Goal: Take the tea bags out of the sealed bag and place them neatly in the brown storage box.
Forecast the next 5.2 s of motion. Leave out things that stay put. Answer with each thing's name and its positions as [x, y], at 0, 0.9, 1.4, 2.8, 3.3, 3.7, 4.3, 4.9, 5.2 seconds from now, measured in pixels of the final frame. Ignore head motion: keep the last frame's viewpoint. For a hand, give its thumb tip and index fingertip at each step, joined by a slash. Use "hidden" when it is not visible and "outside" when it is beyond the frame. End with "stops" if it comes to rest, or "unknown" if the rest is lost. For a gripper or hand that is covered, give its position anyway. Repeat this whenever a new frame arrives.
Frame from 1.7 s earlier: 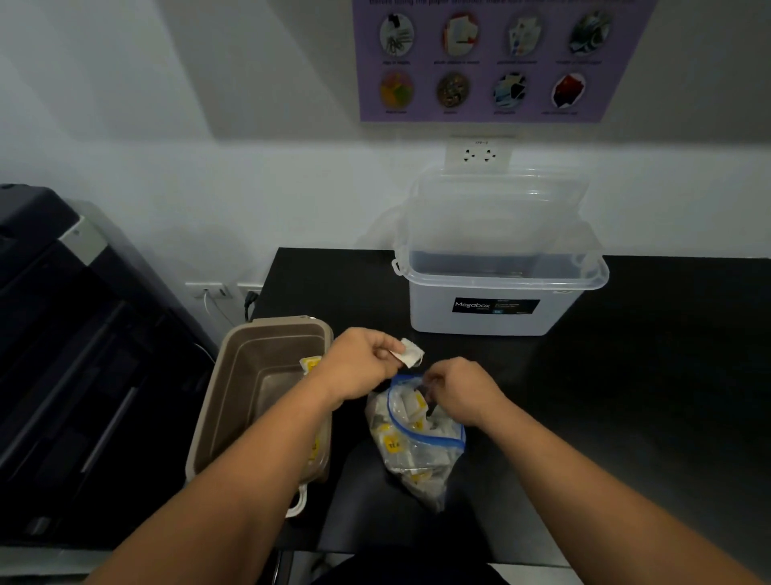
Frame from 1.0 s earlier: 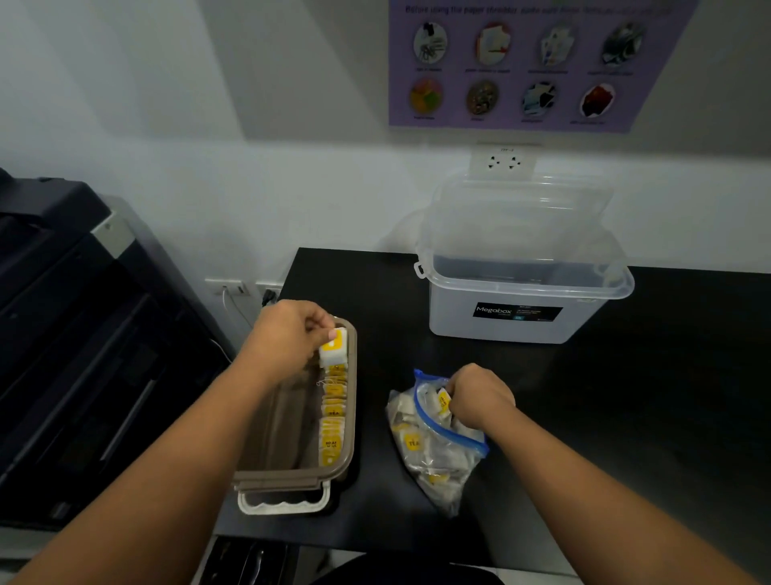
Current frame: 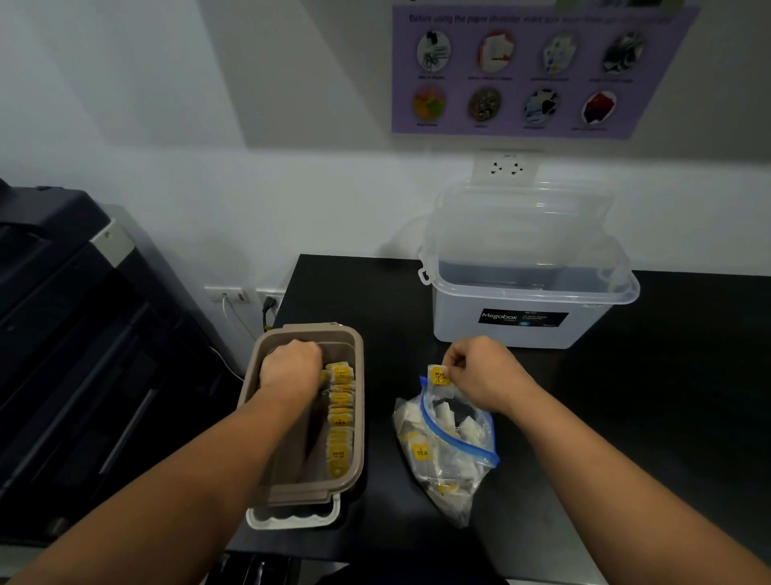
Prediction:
tea bag with yellow tag: [440, 376] [330, 355] [320, 385] stops
tea bag with yellow tag: hidden hidden hidden hidden hidden [458, 408] [502, 400] [494, 375] [475, 357]
tea bag with yellow tag: hidden hidden hidden hidden hidden hidden hidden [452, 394] [437, 353]
left hand: [301, 367]/[306, 370] [321, 357]/[324, 356] [300, 416]/[294, 395] [446, 376]/[451, 373] [420, 428]/[414, 412] [423, 414]/[428, 399] [448, 420]/[444, 419] [445, 400]/[459, 368] [433, 358]/[438, 355]
right hand: [446, 366]/[442, 369] [364, 345]/[359, 335] [350, 378]/[358, 373] [454, 412]/[447, 407] [450, 421]/[453, 414] [465, 404]/[470, 396] [507, 401]/[499, 395] [488, 374]/[487, 370] [468, 352]/[463, 348]

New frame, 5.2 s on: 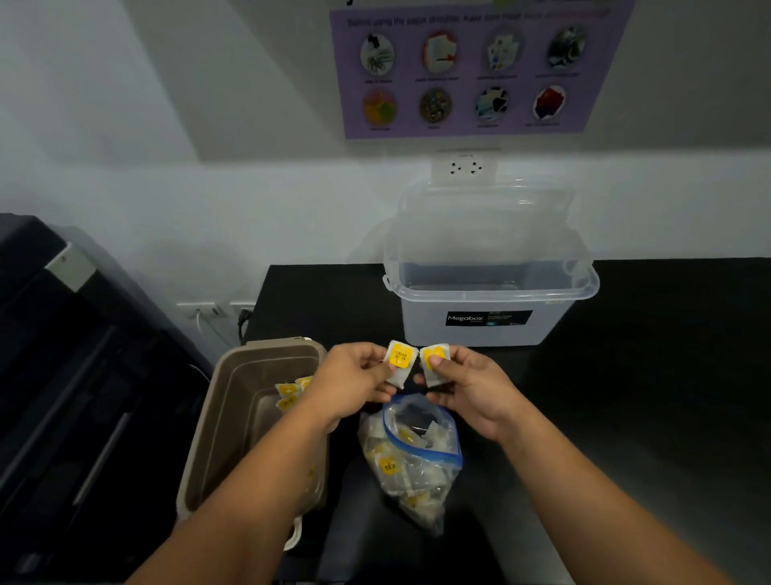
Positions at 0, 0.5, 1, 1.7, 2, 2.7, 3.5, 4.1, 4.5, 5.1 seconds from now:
clear zip bag with blue seal: [412, 461] [412, 461] [412, 461] [412, 461] [412, 461] [412, 461] [412, 461] [412, 461] [412, 461] [421, 475]
tea bag with yellow tag: [435, 363] [350, 350] [315, 359] [336, 365] [333, 369] [298, 367] [291, 415] [294, 408] stops
tea bag with yellow tag: [400, 361] [334, 339] [273, 406] [293, 403] [291, 401] [276, 407] hidden hidden hidden hidden
left hand: [393, 367]/[398, 364] [330, 345]/[335, 339] [258, 404]/[265, 404] [272, 403]/[266, 394] [288, 404]/[282, 414] [298, 363]/[299, 350] [275, 410]/[274, 413] [297, 408]/[290, 400] [275, 380]/[272, 363] [414, 429]/[413, 427]
right hand: [428, 359]/[424, 355] [345, 350]/[341, 347] [311, 357]/[309, 353] [339, 360]/[334, 354] [338, 366]/[333, 359] [306, 369]/[306, 365] [318, 390]/[323, 387] [322, 390]/[326, 386] [360, 365]/[356, 354] [435, 436]/[439, 437]

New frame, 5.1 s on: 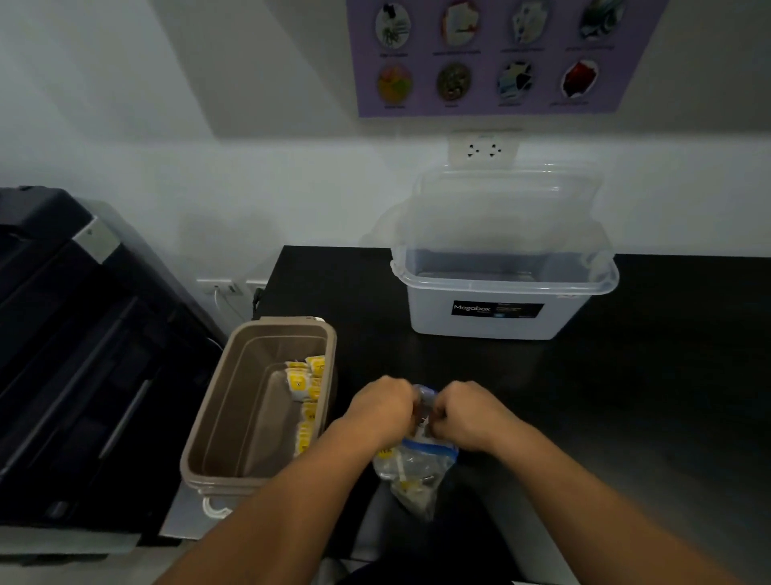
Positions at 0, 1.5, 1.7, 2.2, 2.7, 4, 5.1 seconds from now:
clear zip bag with blue seal: [416, 462] [425, 444] [425, 445] [425, 445] [425, 442] [413, 445] [413, 445]
tea bag with yellow tag: hidden [443, 385] [445, 385] [455, 387] [461, 385] [408, 347] [348, 353]
tea bag with yellow tag: hidden [421, 411] [419, 403] [420, 406] [420, 409] [287, 364] [295, 395]
left hand: [411, 417]/[411, 414] [417, 391]/[423, 393] [409, 385]/[423, 392] [424, 391]/[427, 388] [419, 400]/[429, 399] [282, 362]/[285, 352] [279, 357]/[292, 352]
right hand: [431, 425]/[435, 427] [450, 382]/[441, 385] [454, 386]/[448, 382] [461, 393]/[453, 384] [464, 391]/[459, 379] [420, 349]/[409, 349] [355, 349]/[348, 340]

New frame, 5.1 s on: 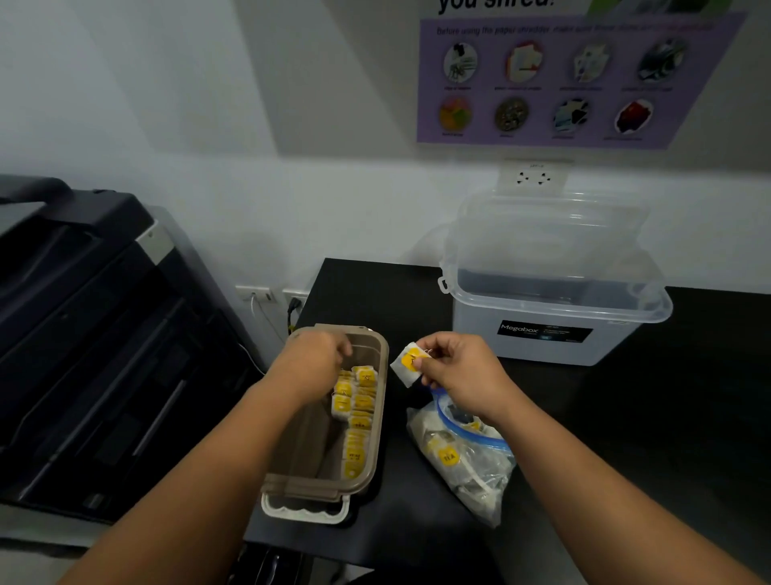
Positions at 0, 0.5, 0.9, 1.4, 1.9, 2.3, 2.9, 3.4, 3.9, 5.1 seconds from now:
clear zip bag with blue seal: [463, 457] [463, 457] [463, 457] [463, 457] [463, 457] [463, 457] [481, 464] [492, 485] [499, 489] [477, 464]
tea bag with yellow tag: [410, 363] [360, 364] [332, 418] [342, 419] stops
left hand: [334, 364]/[347, 359] [354, 367]/[353, 361] [322, 416]/[318, 408] [331, 415]/[327, 396] [336, 419]/[331, 407] [358, 365]/[355, 352] [475, 416]/[471, 419] [489, 463]/[485, 440] [492, 431]/[481, 426] [445, 379]/[444, 355]
right hand: [414, 360]/[409, 351] [377, 352]/[371, 333] [371, 387]/[390, 347] [374, 390]/[383, 370] [377, 395]/[385, 374] [449, 380]/[442, 370] [495, 424]/[492, 433] [510, 457]/[495, 431] [502, 448]/[495, 443] [488, 387]/[493, 387]

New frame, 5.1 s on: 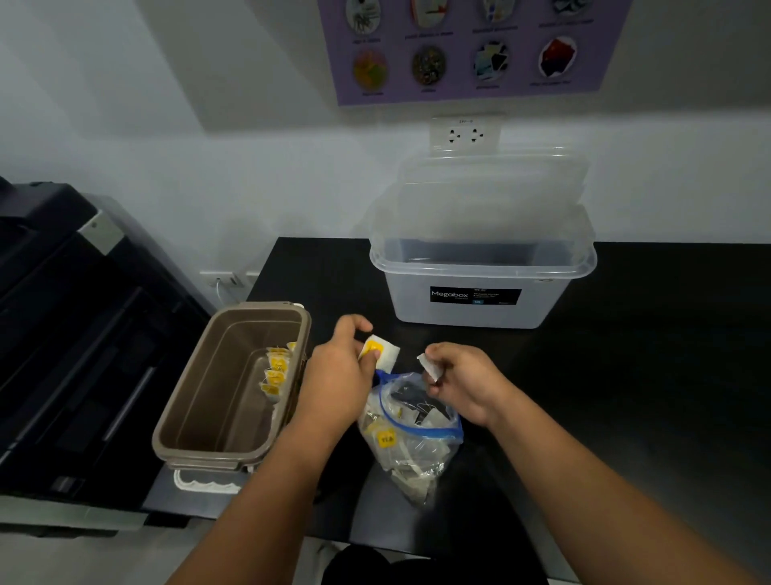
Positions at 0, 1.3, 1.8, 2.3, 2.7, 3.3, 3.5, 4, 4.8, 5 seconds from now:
clear zip bag with blue seal: [412, 439] [412, 439] [412, 439] [412, 439] [412, 439] [412, 439] [412, 439] [415, 451] [430, 431] [431, 431]
tea bag with yellow tag: [379, 353] [275, 398] [249, 404] [249, 404] hidden hidden hidden hidden hidden hidden
tea bag with yellow tag: [430, 367] [307, 350] [290, 356] [260, 373] [273, 416] stops
left hand: [373, 352]/[370, 328] [275, 386]/[276, 377] [265, 329]/[272, 329] [263, 367]/[262, 365] [262, 399]/[271, 391] [273, 400]/[276, 381] [278, 381]/[279, 375] [418, 397]/[423, 400] [424, 411]/[415, 419] [436, 422]/[423, 417]
right hand: [424, 359]/[426, 358] [309, 339]/[306, 336] [298, 352]/[293, 332] [282, 354]/[291, 329] [293, 374]/[322, 344] [297, 371]/[326, 343] [329, 357]/[343, 341] [441, 401]/[433, 399] [454, 433]/[449, 411] [458, 452]/[454, 429]

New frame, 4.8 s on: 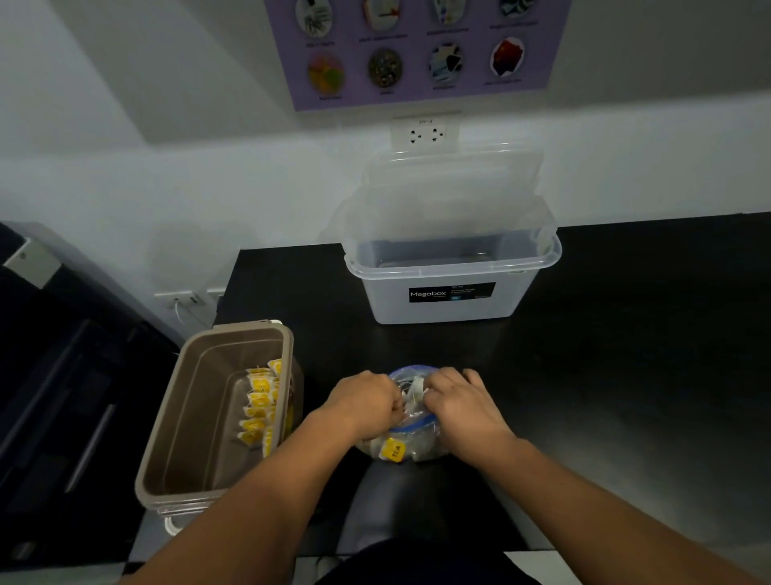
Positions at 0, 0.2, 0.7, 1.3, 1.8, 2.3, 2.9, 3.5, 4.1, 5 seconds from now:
clear zip bag with blue seal: [410, 428] [410, 428] [398, 434] [388, 431] [325, 447] stops
tea bag with yellow tag: hidden hidden [398, 385] [370, 369] [270, 349] [189, 427] [193, 443] [197, 459] hidden hidden
tea bag with yellow tag: hidden hidden hidden hidden [376, 346] [319, 353] [303, 358] [288, 379] [216, 446] hidden
left hand: [402, 410]/[394, 419] [414, 418]/[401, 415] [387, 380]/[389, 378] [370, 377]/[375, 361] [290, 337]/[287, 337] [219, 411]/[219, 410] [242, 433]/[238, 437] [234, 370]/[245, 348] [214, 429]/[217, 427] [246, 439]/[247, 439]
right hand: [433, 425]/[425, 405] [438, 443]/[432, 421] [420, 407]/[421, 409] [418, 406]/[412, 401] [380, 341]/[382, 339] [313, 337]/[306, 336] [300, 340]/[290, 340] [266, 368]/[252, 356] [266, 373]/[274, 348] [274, 391]/[282, 384]

